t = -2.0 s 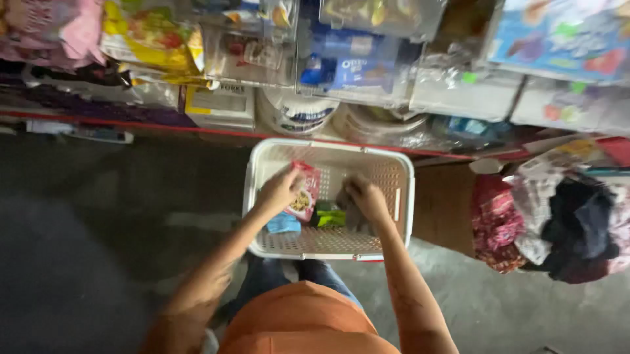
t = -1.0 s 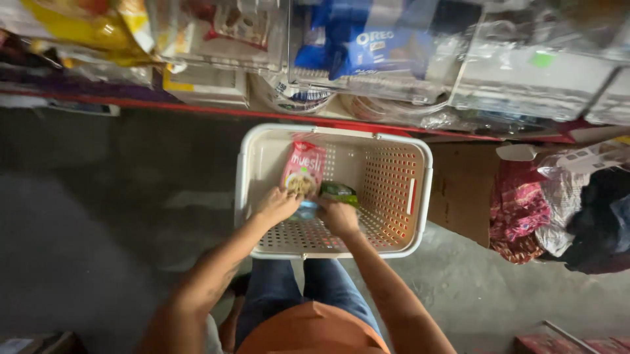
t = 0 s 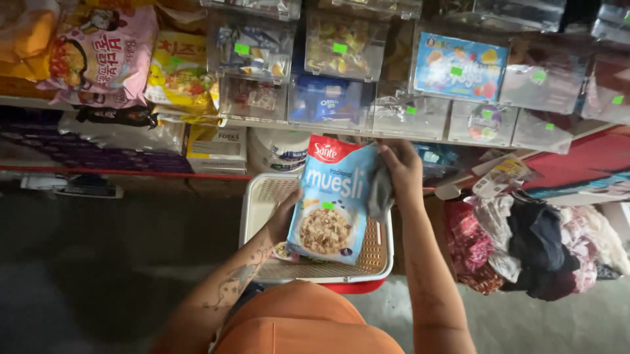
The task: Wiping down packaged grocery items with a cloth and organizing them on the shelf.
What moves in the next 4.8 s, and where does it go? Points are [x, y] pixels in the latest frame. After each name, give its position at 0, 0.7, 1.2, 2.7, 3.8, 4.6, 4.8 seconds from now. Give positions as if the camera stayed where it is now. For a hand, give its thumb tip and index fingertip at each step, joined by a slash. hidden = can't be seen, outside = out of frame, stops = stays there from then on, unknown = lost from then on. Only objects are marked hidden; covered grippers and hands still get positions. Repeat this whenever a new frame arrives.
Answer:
blue muesli bag: [332, 202] [342, 169] [345, 166] [342, 179] [311, 144] [377, 118] [364, 118]
gray cloth: [380, 192] [351, 211] [392, 192] [412, 194] [354, 187] [396, 203] [432, 150]
left hand: [295, 189]/[325, 193] [312, 180]/[316, 176] [306, 155]/[324, 167] [314, 193]/[323, 179] [395, 139]/[377, 137] [331, 195]/[324, 119] [330, 180]/[324, 126]
right hand: [385, 149]/[384, 145] [312, 230]/[305, 202] [392, 176]/[390, 162] [442, 172]/[424, 144] [365, 166]/[375, 146] [407, 149]/[406, 134] [430, 144]/[435, 129]

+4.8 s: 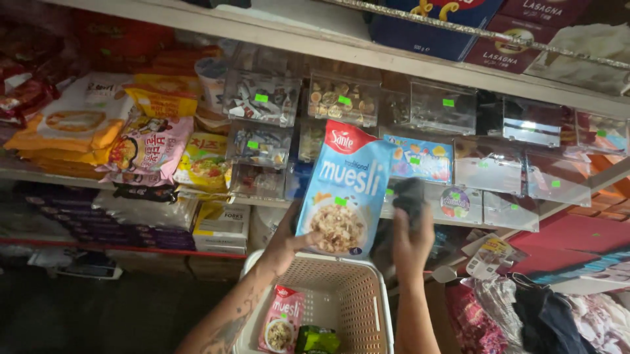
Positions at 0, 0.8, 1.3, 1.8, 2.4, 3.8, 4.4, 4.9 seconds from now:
blue muesli bag: [345, 190] [367, 186] [342, 195] [328, 224] [331, 227] [349, 230] [347, 206] [347, 202]
gray cloth: [402, 216] [336, 210] [383, 263] [345, 252] [317, 223] [395, 183] [390, 200] [310, 244]
left hand: [318, 237]/[315, 198] [333, 251]/[322, 201] [310, 238]/[307, 203] [303, 233]/[340, 236] [285, 233]/[310, 206] [318, 252]/[329, 231] [301, 218]/[326, 203] [302, 232]/[317, 212]
right hand: [399, 211]/[402, 200] [328, 220]/[314, 194] [398, 217]/[393, 187] [363, 217]/[361, 200] [336, 226]/[326, 195] [389, 197]/[379, 197] [385, 197]/[385, 193] [308, 271]/[289, 245]

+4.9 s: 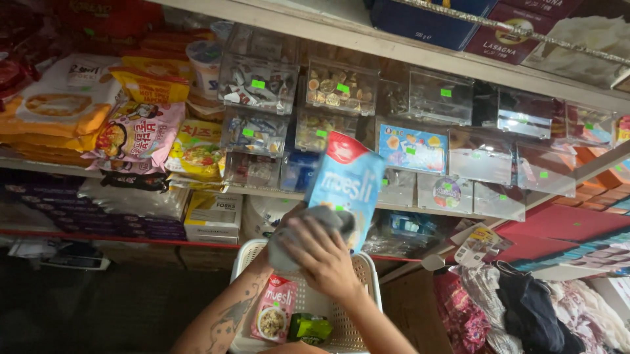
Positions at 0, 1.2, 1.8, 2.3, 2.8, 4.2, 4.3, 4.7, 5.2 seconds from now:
blue muesli bag: [342, 194] [337, 205] [339, 202] [333, 184] [337, 192] [338, 187] [343, 176] [342, 171] [515, 48]
gray cloth: [305, 236] [400, 186] [401, 182] [334, 223] [365, 206] [367, 191] [334, 213] [359, 220] [418, 141]
left hand: [297, 224]/[312, 204] [314, 217]/[315, 192] [316, 208]/[319, 191] [310, 196]/[310, 183] [318, 203]/[316, 184] [329, 225]/[322, 194] [325, 213]/[319, 189] [319, 206]/[315, 183] [389, 110]/[374, 22]
right hand: [303, 263]/[284, 237] [409, 181]/[386, 168] [389, 183]/[389, 172] [332, 229]/[330, 208] [369, 200]/[383, 179] [378, 181]/[386, 169] [342, 205]/[362, 174] [366, 216]/[382, 190] [440, 132]/[498, 81]

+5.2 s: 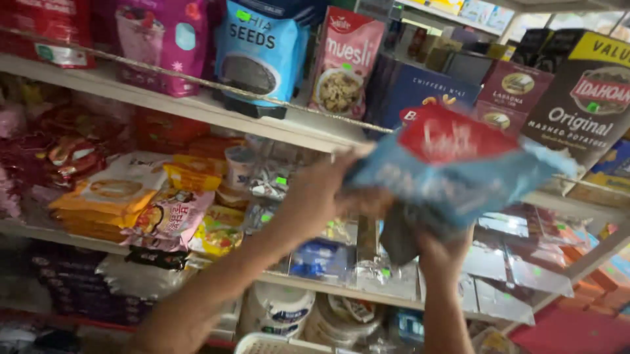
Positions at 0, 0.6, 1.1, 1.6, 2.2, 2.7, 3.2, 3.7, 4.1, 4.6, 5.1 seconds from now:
blue muesli bag: [448, 172] [388, 64] [364, 82] [361, 76] [359, 75] [355, 74] [355, 74] [352, 70] [354, 70] [355, 63] hidden
gray cloth: [404, 234] [380, 118] [359, 123] [356, 128] [350, 146] [346, 147] [344, 143] [343, 138] [345, 142] [348, 137] [365, 190]
left hand: [376, 203]/[364, 156] [340, 80]/[339, 50] [330, 113]/[324, 103] [330, 105]/[325, 104] [325, 106]/[324, 104] [322, 105]/[317, 100] [323, 103]/[321, 99] [327, 92]/[317, 65] [327, 95]/[326, 86] [326, 93]/[326, 74] unknown
right hand: [418, 227]/[450, 193] [390, 96]/[423, 76] [363, 122]/[396, 87] [360, 118]/[373, 101] [354, 136]/[352, 137] [348, 132]/[344, 136] [350, 132]/[348, 136] [348, 131]/[343, 130] [347, 133]/[348, 136] [350, 126]/[351, 128] [376, 184]/[377, 162]

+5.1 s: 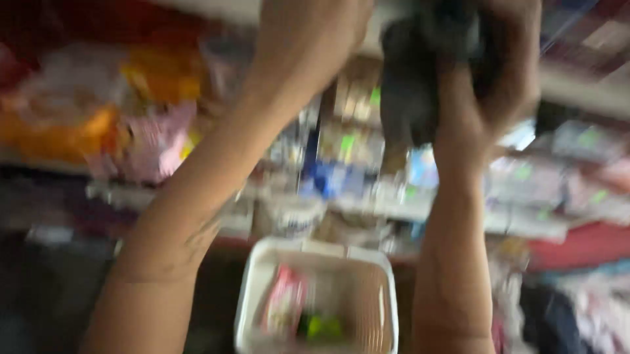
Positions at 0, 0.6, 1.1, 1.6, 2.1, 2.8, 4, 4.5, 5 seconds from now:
pink muesli bag: [283, 302] [283, 302] [280, 301] [283, 291] [306, 294] [316, 257] [323, 233] [324, 238] [318, 237]
gray cloth: [423, 79] [301, 344] outside [281, 325] outside [340, 306] [313, 268] [295, 270] [296, 263]
right hand: [445, 68]/[459, 23] [295, 335]/[293, 331] [280, 332]/[281, 330] [282, 308]/[281, 308] [331, 335]/[325, 332] [346, 258]/[346, 248] [315, 284]/[329, 243] [283, 274]/[285, 246] [279, 275]/[284, 243]

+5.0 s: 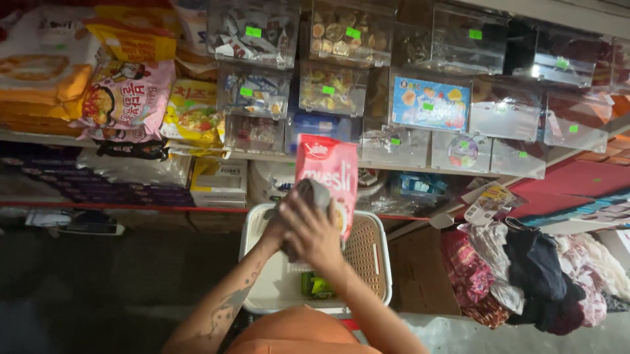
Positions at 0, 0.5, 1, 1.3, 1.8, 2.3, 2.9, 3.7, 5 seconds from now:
pink muesli bag: [325, 187] [319, 183] [314, 185] [320, 191] [317, 191] [323, 185] [315, 206] [332, 226] [323, 236]
gray cloth: [307, 211] [314, 222] [334, 232] [352, 212] [348, 231] [330, 235] [352, 190] [349, 233] [351, 189]
left hand: [304, 213]/[305, 195] [296, 198]/[302, 191] [289, 189]/[303, 191] [302, 199]/[315, 201] [287, 190]/[300, 192] [319, 215]/[309, 174] [309, 232]/[319, 192] [325, 218]/[328, 192] [339, 203]/[341, 201]
right hand: [293, 223]/[295, 194] [316, 224]/[328, 195] [360, 211]/[351, 200] [370, 189]/[357, 188] [359, 211]/[352, 197] [355, 205]/[370, 185] [332, 208]/[339, 183] [355, 195]/[365, 178] [367, 183]/[361, 191]

